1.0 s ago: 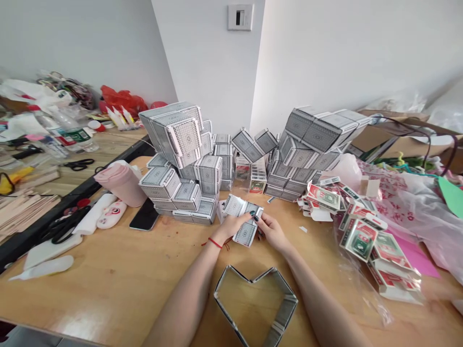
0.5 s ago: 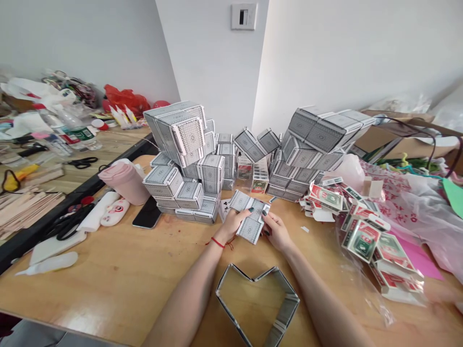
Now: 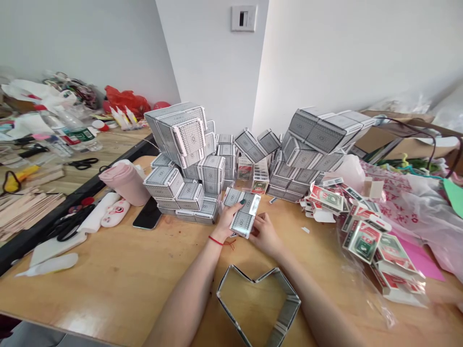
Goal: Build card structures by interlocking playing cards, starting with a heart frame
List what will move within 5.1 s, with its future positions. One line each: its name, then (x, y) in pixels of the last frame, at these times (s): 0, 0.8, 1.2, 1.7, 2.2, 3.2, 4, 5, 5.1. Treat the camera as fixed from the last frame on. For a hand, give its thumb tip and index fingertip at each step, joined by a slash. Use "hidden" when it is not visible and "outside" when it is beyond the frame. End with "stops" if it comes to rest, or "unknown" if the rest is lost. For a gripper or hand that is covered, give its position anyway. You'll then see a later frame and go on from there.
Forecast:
interlocked playing card panel: (245, 212) (248, 223) (248, 227) (247, 230) (249, 231) (251, 228) stops
left hand: (244, 203)/(245, 201) (252, 217)/(253, 211) (253, 218)/(252, 219) (252, 218)/(242, 222) (256, 219)/(248, 224) (250, 211)/(248, 211) (248, 210)/(247, 210) (252, 215)/(249, 214) (252, 214)/(250, 214)
right hand: (245, 233)/(244, 230) (278, 207)/(275, 210) (279, 206)/(278, 210) (271, 211)/(274, 214) (266, 213)/(265, 213) (269, 210)/(268, 210) (270, 209)/(268, 211) (271, 210)/(270, 213) (272, 211)/(271, 214)

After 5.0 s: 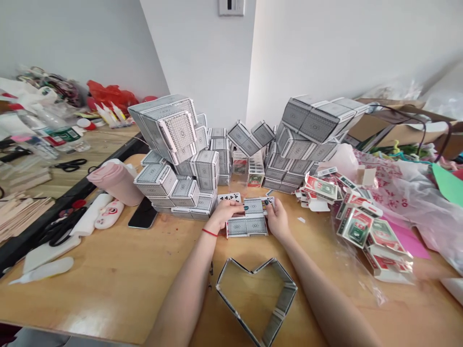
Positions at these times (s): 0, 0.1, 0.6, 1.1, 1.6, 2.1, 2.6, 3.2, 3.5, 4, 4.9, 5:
interlocked playing card panel: (248, 221) (248, 221) (247, 221) (249, 222) (248, 221) (248, 222) (247, 223) (249, 224) (248, 225) (246, 226) (241, 231) (241, 231)
left hand: (248, 208)/(246, 208) (248, 208)/(246, 207) (248, 208)/(246, 207) (249, 211)/(246, 209) (248, 210)/(245, 209) (249, 211)/(245, 209) (248, 211)/(244, 208) (248, 205)/(251, 199) (248, 204)/(251, 199) (250, 203)/(250, 203) (248, 208)/(248, 208) (248, 209)/(250, 208)
right hand: (267, 203)/(266, 205) (268, 203)/(267, 206) (267, 203)/(268, 207) (266, 204)/(267, 206) (267, 205)/(269, 209) (263, 205)/(260, 206) (262, 207)/(261, 210) (266, 206)/(268, 209) (270, 203)/(269, 210) (258, 208)/(252, 216) (254, 214)/(258, 225) (252, 215)/(257, 225)

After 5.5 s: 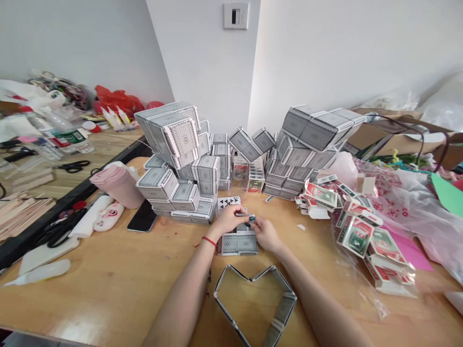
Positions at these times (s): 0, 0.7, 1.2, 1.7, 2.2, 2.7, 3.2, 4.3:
interlocked playing card panel: (240, 239) (263, 216) (263, 222) (262, 220) (261, 222) (261, 222) (261, 222) (259, 226)
left hand: (251, 219)/(249, 218) (251, 233)/(247, 212) (240, 214)/(240, 209) (239, 204)/(243, 200) (241, 207)/(242, 203) (239, 206)/(241, 202) (240, 205)/(241, 201) (245, 211)/(243, 217)
right hand: (248, 225)/(249, 229) (276, 205)/(272, 206) (273, 206)/(269, 208) (271, 205)/(267, 207) (270, 207)/(266, 210) (270, 207)/(266, 210) stops

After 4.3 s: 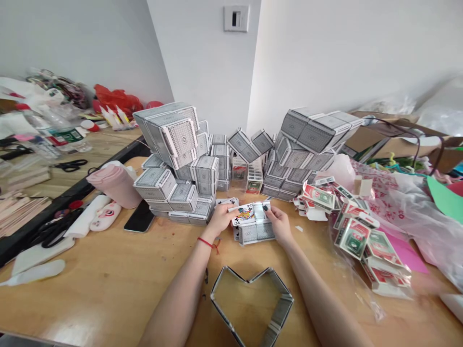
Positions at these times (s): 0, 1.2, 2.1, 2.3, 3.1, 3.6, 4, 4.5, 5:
right hand: (266, 208)/(263, 214) (265, 210)/(262, 216) (263, 212)/(258, 211) (261, 212)/(258, 211) stops

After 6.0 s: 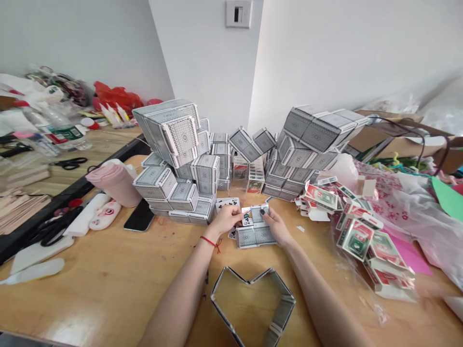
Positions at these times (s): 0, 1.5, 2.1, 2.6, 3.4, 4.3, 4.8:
interlocked playing card panel: (256, 229) (252, 233) (252, 232) (251, 231) (251, 233) (247, 210) (249, 209)
left hand: (247, 217)/(242, 219) (255, 215)/(248, 222) (255, 220)/(251, 219) (252, 218)/(250, 214) (252, 218)/(245, 215) (238, 200)/(239, 200) (241, 205)/(239, 195)
right hand: (262, 212)/(258, 210) (256, 214)/(253, 216) (258, 213)/(254, 217) (250, 222)/(252, 214) (250, 223)/(253, 215) (249, 223)/(250, 219) (254, 221)/(258, 213)

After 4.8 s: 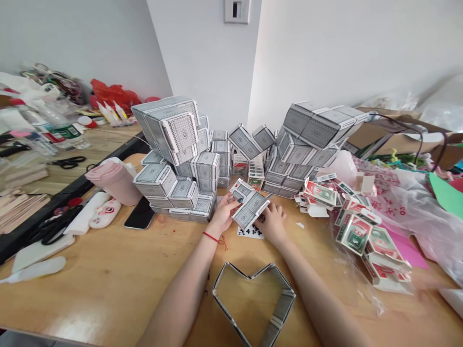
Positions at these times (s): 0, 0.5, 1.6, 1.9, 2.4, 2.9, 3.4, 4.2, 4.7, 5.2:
interlocked playing card panel: (250, 205) (248, 204) (255, 202) (254, 203) (248, 192) (248, 191) (253, 193) (254, 198) (247, 210) (243, 218)
face playing card: hidden hidden hidden hidden (260, 216) (259, 215) (267, 209) (269, 209) (264, 215) (260, 220)
left hand: (242, 201)/(240, 193) (240, 201)/(236, 192) (241, 203)/(237, 198) (240, 202)/(237, 196) (235, 197)/(233, 186) (236, 198)/(232, 184) (243, 206)/(236, 183) (248, 213)/(241, 185) (223, 191)/(232, 197) (239, 203)/(244, 194)

